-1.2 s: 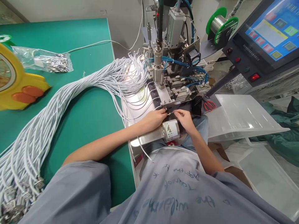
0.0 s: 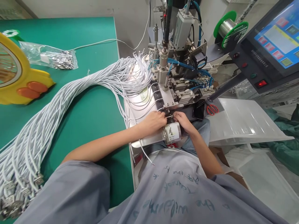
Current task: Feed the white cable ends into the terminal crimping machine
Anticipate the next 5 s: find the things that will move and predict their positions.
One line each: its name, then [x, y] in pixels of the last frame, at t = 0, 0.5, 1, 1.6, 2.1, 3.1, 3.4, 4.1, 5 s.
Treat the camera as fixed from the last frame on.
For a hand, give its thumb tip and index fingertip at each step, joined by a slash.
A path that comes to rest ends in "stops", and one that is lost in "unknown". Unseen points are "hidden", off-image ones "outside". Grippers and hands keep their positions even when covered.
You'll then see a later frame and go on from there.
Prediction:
white cable: [167, 117] [158, 112] [151, 108] stops
white cable: [146, 155] [147, 154] [174, 129] [173, 123] [174, 122] [172, 122] [170, 116] [170, 116] [166, 118]
left hand: [161, 120]/[161, 121] [154, 115]/[157, 116] [179, 132]/[180, 130] [176, 124]/[174, 126] [172, 121]/[175, 125] [172, 123]/[171, 124] [163, 119]/[166, 118] [163, 120]/[169, 116] [160, 121]/[160, 123]
right hand: [172, 113]/[175, 118] [155, 148]/[155, 151] [178, 131]/[178, 130] [177, 123]/[175, 125] [176, 122]/[174, 123] [175, 118]/[173, 121] [176, 114]/[174, 115] [173, 114]/[174, 117] [171, 113]/[174, 118]

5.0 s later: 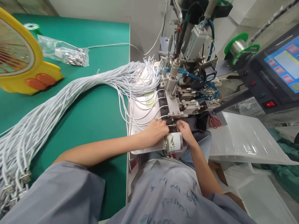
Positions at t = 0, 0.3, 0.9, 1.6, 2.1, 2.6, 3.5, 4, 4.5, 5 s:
bundle of white cables: [77, 87] [77, 87] [40, 109] [44, 113] [58, 96] [55, 102] [47, 115] [76, 92] stops
white cable: [169, 126] [166, 127] [159, 110] stops
white cable: hidden hidden hidden hidden hidden hidden [145, 161] [178, 129] [178, 126] [176, 124]
left hand: [162, 128]/[162, 129] [160, 127]/[161, 129] [152, 90]/[148, 76] [148, 75]/[146, 69] [143, 66]/[139, 60] unknown
right hand: [175, 121]/[177, 127] [184, 122]/[185, 128] [162, 139]/[159, 141] [124, 162]/[118, 148] [122, 162]/[118, 148] [122, 162]/[117, 147] [146, 162]/[138, 165] [181, 128]/[180, 126] [181, 126]/[177, 124] [178, 124]/[176, 127]

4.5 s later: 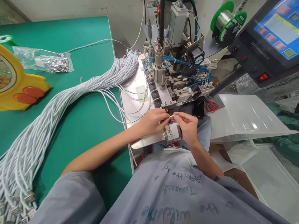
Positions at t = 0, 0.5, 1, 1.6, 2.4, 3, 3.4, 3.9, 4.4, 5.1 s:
white cable: [170, 116] [169, 115] [169, 116] [170, 117] [169, 114] [168, 114] [166, 116] [159, 115] [152, 103] [152, 103]
white cable: hidden hidden hidden hidden hidden hidden hidden [138, 162] [171, 124] [168, 114]
left hand: [170, 118]/[168, 122] [168, 116]/[169, 118] [170, 116]/[172, 119] [170, 117]/[169, 120] [163, 118]/[168, 116] [165, 118]/[168, 116] [158, 119]/[158, 123] [156, 115]/[158, 115] [173, 123]/[174, 124] [167, 114]/[169, 117]
right hand: [175, 116]/[172, 115] [172, 115]/[170, 118] [173, 115]/[169, 116] [173, 114]/[170, 115] [172, 113]/[173, 116] [171, 113]/[173, 115] [175, 112]/[177, 117] [136, 167]/[137, 167] [171, 127]/[172, 128] [169, 113]/[168, 113]

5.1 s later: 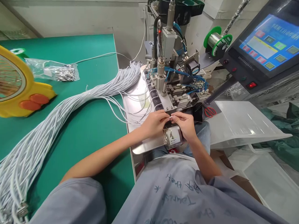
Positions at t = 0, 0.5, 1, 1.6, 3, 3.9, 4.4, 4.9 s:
white cable: [169, 118] [169, 117] [170, 119] [170, 118] [170, 120] [160, 119] [153, 118] [153, 118]
left hand: [168, 118]/[170, 121] [169, 118]/[170, 122] [168, 119]/[170, 121] [162, 123]/[168, 121] [164, 124]/[168, 122] [158, 122]/[159, 122] [136, 96]/[136, 91] [140, 93]/[138, 93]
right hand: [171, 116]/[169, 117] [170, 115]/[168, 117] [172, 118]/[171, 120] [176, 118]/[174, 119] [172, 117]/[174, 121] [183, 117]/[182, 122] [168, 127]/[168, 131] [168, 127]/[168, 132]

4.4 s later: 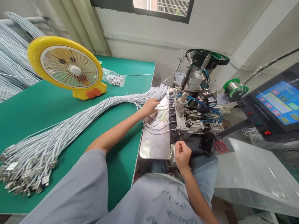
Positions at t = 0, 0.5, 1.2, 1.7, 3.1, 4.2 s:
white cable: hidden [162, 101] [166, 82] [179, 108] [185, 115] [164, 79]
left hand: [158, 108]/[159, 105] [162, 107]/[160, 107] [165, 84]/[167, 90] [178, 106]/[179, 110] [183, 113]/[177, 118] [168, 79]/[161, 78]
right hand: [177, 143]/[175, 147] [177, 143]/[175, 148] [175, 144]/[174, 148] [181, 137]/[178, 141] [192, 117]/[189, 125] [171, 138]/[166, 139]

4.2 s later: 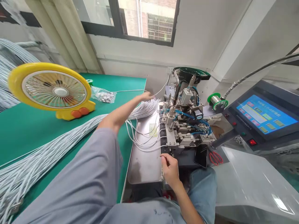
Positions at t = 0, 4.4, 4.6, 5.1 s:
bundle of white cables: [82, 132] [91, 123] [86, 126] [75, 135]
left hand: [158, 95]/[152, 95] [142, 100]/[142, 100] [141, 103]/[141, 102] [137, 100]/[136, 99]

